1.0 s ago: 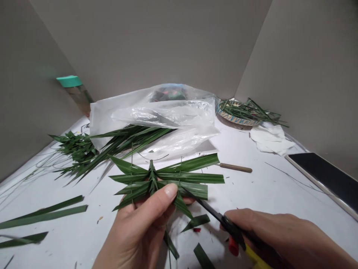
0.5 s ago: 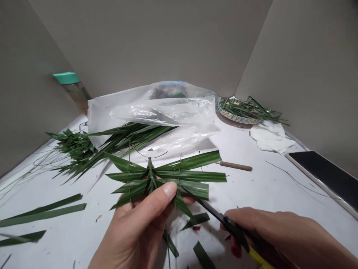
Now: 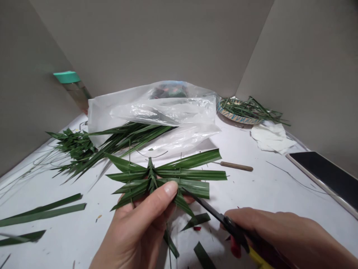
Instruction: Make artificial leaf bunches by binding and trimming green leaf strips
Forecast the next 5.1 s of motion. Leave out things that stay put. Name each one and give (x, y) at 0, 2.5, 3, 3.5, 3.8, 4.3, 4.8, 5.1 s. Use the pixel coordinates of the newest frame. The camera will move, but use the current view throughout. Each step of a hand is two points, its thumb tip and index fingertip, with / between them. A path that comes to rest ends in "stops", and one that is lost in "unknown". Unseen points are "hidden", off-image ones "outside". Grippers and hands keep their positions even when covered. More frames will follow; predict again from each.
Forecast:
woven green leaf bunch: (155, 180) (155, 180) (155, 181) (156, 181) (157, 181) (153, 177) (158, 163) (144, 150)
red and yellow handled scissors: hidden hidden hidden (226, 228) (227, 229) (228, 228) (273, 181) (248, 153)
left hand: (172, 178)/(177, 160) (173, 183)/(176, 183) (177, 185)/(177, 180) (177, 185)/(178, 183) (176, 185)/(180, 184) (177, 182)/(170, 184) (154, 162)/(157, 164) (150, 158)/(155, 156)

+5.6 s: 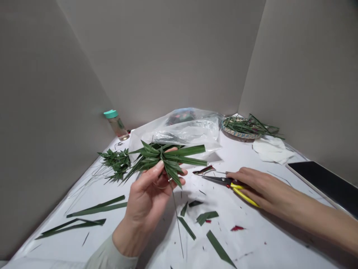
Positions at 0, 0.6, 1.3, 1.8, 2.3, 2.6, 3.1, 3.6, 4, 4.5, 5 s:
woven green leaf bunch: (164, 158) (153, 152) (152, 152) (147, 152) (149, 153) (153, 152) stops
short wide leaf offcut: (208, 217) (204, 216) (191, 206) (188, 208) (187, 209) (189, 211) hidden hidden hidden hidden hidden
long wide leaf offcut: (219, 249) (219, 249) (219, 249) (219, 249) (219, 249) (219, 249) (219, 249) (219, 249) (219, 249) (215, 237) hidden
left hand: (165, 160)/(171, 154) (148, 154)/(153, 155) (151, 154)/(153, 156) (147, 152)/(148, 155) (150, 152)/(149, 155) (150, 148)/(153, 152) (148, 147)/(154, 148) (147, 148)/(151, 150) (147, 148)/(153, 149) (148, 147)/(151, 152) (148, 146)/(154, 150)
right hand: (234, 185)/(227, 185) (214, 214)/(214, 221) (202, 204)/(198, 208) (188, 195)/(187, 201) (197, 208)/(191, 217) (201, 211)/(193, 218) (204, 166)/(205, 160) (239, 121)/(241, 115) (236, 118)/(238, 112) (216, 246)/(219, 248) (187, 208)/(188, 215)

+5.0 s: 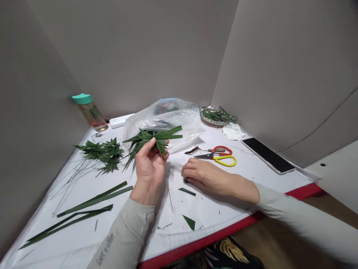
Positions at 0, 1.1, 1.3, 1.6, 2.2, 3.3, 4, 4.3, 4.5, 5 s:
triangular leaf offcut: (190, 223) (190, 223) (190, 223) (189, 223) hidden (198, 187) hidden hidden hidden hidden
left hand: (151, 133)/(157, 136) (157, 137)/(162, 135) (156, 135)/(161, 135) (153, 134)/(160, 136) (154, 135)/(158, 136) (152, 139)/(155, 140) (158, 145)/(157, 142) (157, 145)/(158, 142) (156, 144)/(159, 142) (152, 138)/(156, 139)
right hand: (187, 178)/(188, 183) (190, 193)/(185, 199) (191, 190)/(187, 195) (207, 224)/(187, 227) (195, 224)/(193, 229) (199, 183)/(198, 183) (216, 108)/(217, 105) (217, 105)/(219, 101) (212, 106)/(213, 102) (197, 162)/(198, 164)

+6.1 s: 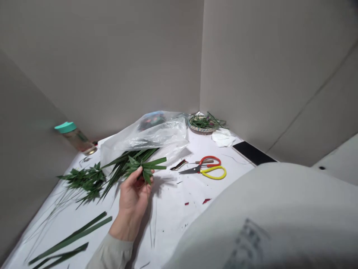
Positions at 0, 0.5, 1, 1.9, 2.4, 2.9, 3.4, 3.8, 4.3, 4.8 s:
woven green leaf bunch: (144, 167) (149, 169) (152, 169) (164, 172) (169, 171) (177, 157) (177, 191) (173, 193) (171, 178) (169, 176)
left hand: (137, 163)/(141, 163) (143, 164)/(148, 161) (147, 165)/(153, 161) (163, 175)/(173, 176) (162, 175)/(164, 186) (147, 166)/(152, 160) (156, 169)/(167, 162) (159, 169)/(164, 174) (157, 168)/(160, 165) (167, 172)/(160, 161)

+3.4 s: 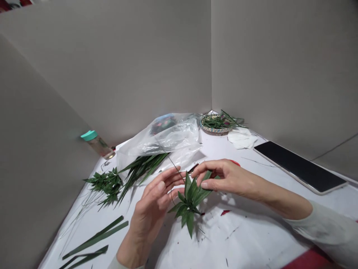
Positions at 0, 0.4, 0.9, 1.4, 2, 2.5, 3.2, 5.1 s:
woven green leaf bunch: (191, 200) (186, 202) (184, 186) (181, 183) (184, 184) (176, 181) (172, 181) (172, 181)
red and yellow handled scissors: (233, 164) (233, 164) (233, 164) (233, 164) (233, 164) (215, 174) (216, 175) hidden
left hand: (167, 178)/(178, 168) (170, 177)/(176, 181) (168, 176)/(172, 171) (179, 180)/(172, 167) (182, 182)/(174, 169) (174, 176)/(166, 163) (170, 174)/(164, 165) (170, 175)/(165, 167)
right hand: (199, 185)/(191, 179) (195, 187)/(191, 182) (194, 174)/(193, 170) (194, 178)/(192, 169) (194, 185)/(192, 172) (217, 177)/(217, 179) (226, 177)/(218, 177) unknown

